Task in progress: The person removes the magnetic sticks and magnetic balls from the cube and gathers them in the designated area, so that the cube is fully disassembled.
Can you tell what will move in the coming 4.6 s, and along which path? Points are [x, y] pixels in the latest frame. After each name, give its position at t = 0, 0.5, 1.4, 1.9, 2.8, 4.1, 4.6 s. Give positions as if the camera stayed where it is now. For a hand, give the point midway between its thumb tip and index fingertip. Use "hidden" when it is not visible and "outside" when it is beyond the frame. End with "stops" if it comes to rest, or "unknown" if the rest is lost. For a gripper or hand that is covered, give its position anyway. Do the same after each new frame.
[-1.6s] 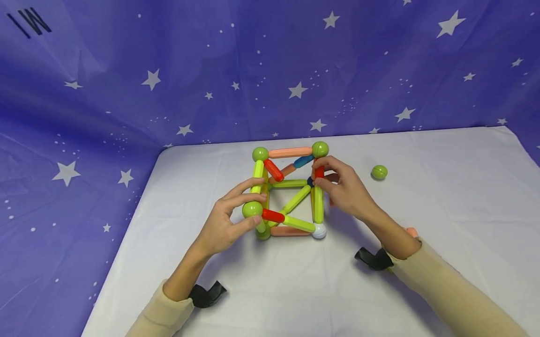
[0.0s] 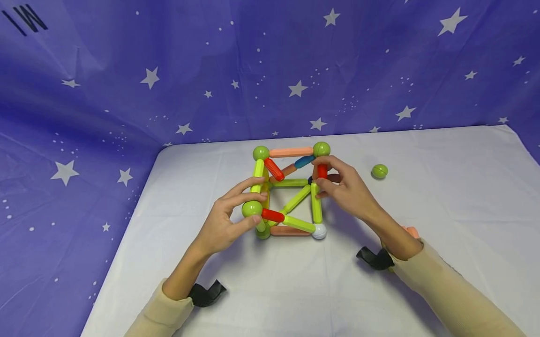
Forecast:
short red magnetic stick: [322, 171] [329, 173] [339, 176] [351, 188] [404, 223] [419, 202] [418, 200]
right hand: [314, 174] [316, 172] [324, 175] [340, 188] [395, 225] [411, 203] [412, 202]

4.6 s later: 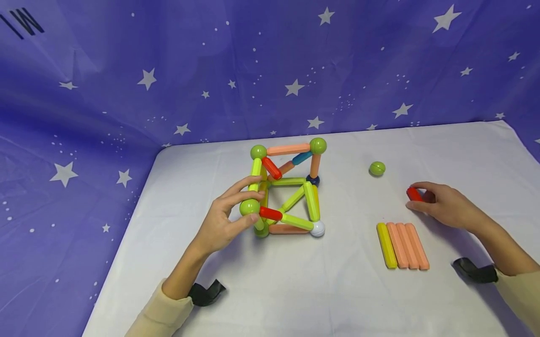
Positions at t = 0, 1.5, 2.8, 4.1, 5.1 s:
long lime-green magnetic stick: [311, 201] [307, 201] [315, 199] [429, 240] [427, 245]
right hand: [410, 198] [309, 208] [310, 205] [424, 237] [423, 237]

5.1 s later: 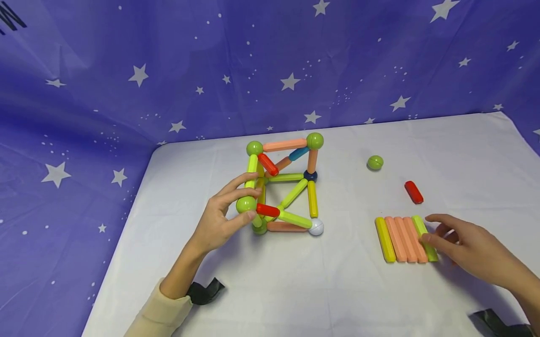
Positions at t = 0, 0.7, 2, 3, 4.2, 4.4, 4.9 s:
long lime-green magnetic stick: [295, 219] [295, 219] [297, 218] [299, 218] [378, 222] [417, 223] [444, 235]
right hand: [422, 231] [317, 227] [289, 223] [289, 222] [371, 218] [407, 218] [436, 228]

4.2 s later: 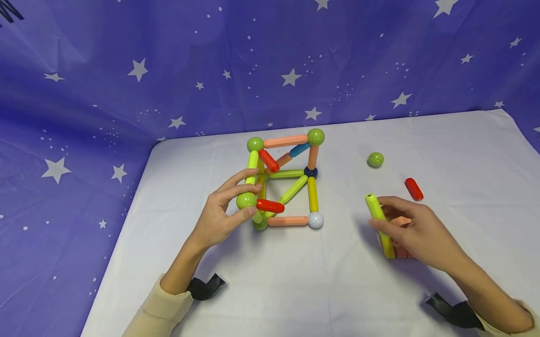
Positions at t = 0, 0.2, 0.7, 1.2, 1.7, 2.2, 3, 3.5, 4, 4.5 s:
long lime-green magnetic stick: [379, 218] [417, 220] [443, 232] [439, 232] [435, 234] stops
short red magnetic stick: [270, 206] [270, 206] [270, 206] [270, 206] [270, 206] [270, 206] [271, 206] [278, 205] [309, 200] [422, 172]
right hand: [371, 214] [407, 215] [435, 225] [430, 224] [429, 226] [419, 214] [262, 213] [268, 206] [302, 201] [413, 171]

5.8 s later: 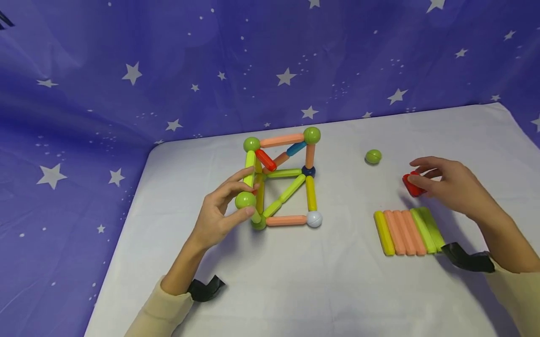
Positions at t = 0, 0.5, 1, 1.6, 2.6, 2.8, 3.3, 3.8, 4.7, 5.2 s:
magnetic stick-and-ball cube frame: [282, 181] [282, 181] [282, 183] [283, 187] stops
green magnetic ball: [246, 200] [245, 201] [248, 205] [257, 214] [266, 222] [270, 234] [277, 232] [286, 224] [292, 218] [291, 220]
left hand: [252, 200] [251, 200] [255, 205] [260, 211] [266, 211] [270, 222] [273, 222] [278, 217] [281, 212] [269, 201]
right hand: [408, 174] [319, 222] [314, 223] [318, 218] [322, 213] [324, 208] [325, 202] [323, 206] [323, 200] [322, 200]

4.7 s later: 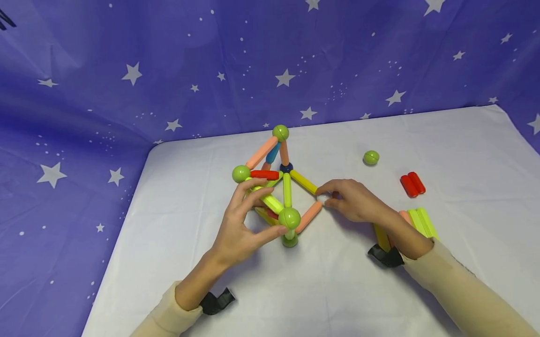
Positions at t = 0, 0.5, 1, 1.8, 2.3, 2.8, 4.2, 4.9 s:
magnetic stick-and-ball cube frame: [279, 189] [280, 189] [279, 189] [277, 195] [278, 195] [278, 200] [274, 206] [273, 207]
green magnetic ball: [289, 218] [289, 219] [289, 219] [304, 223] [303, 222] [310, 226] [318, 223] [319, 221]
left hand: [279, 211] [266, 201] [263, 195] [255, 198] [245, 188] [246, 198] [257, 218] [255, 217]
right hand: [321, 200] [320, 200] [320, 200] [318, 195] [319, 192] [307, 225] [308, 231] [309, 230]

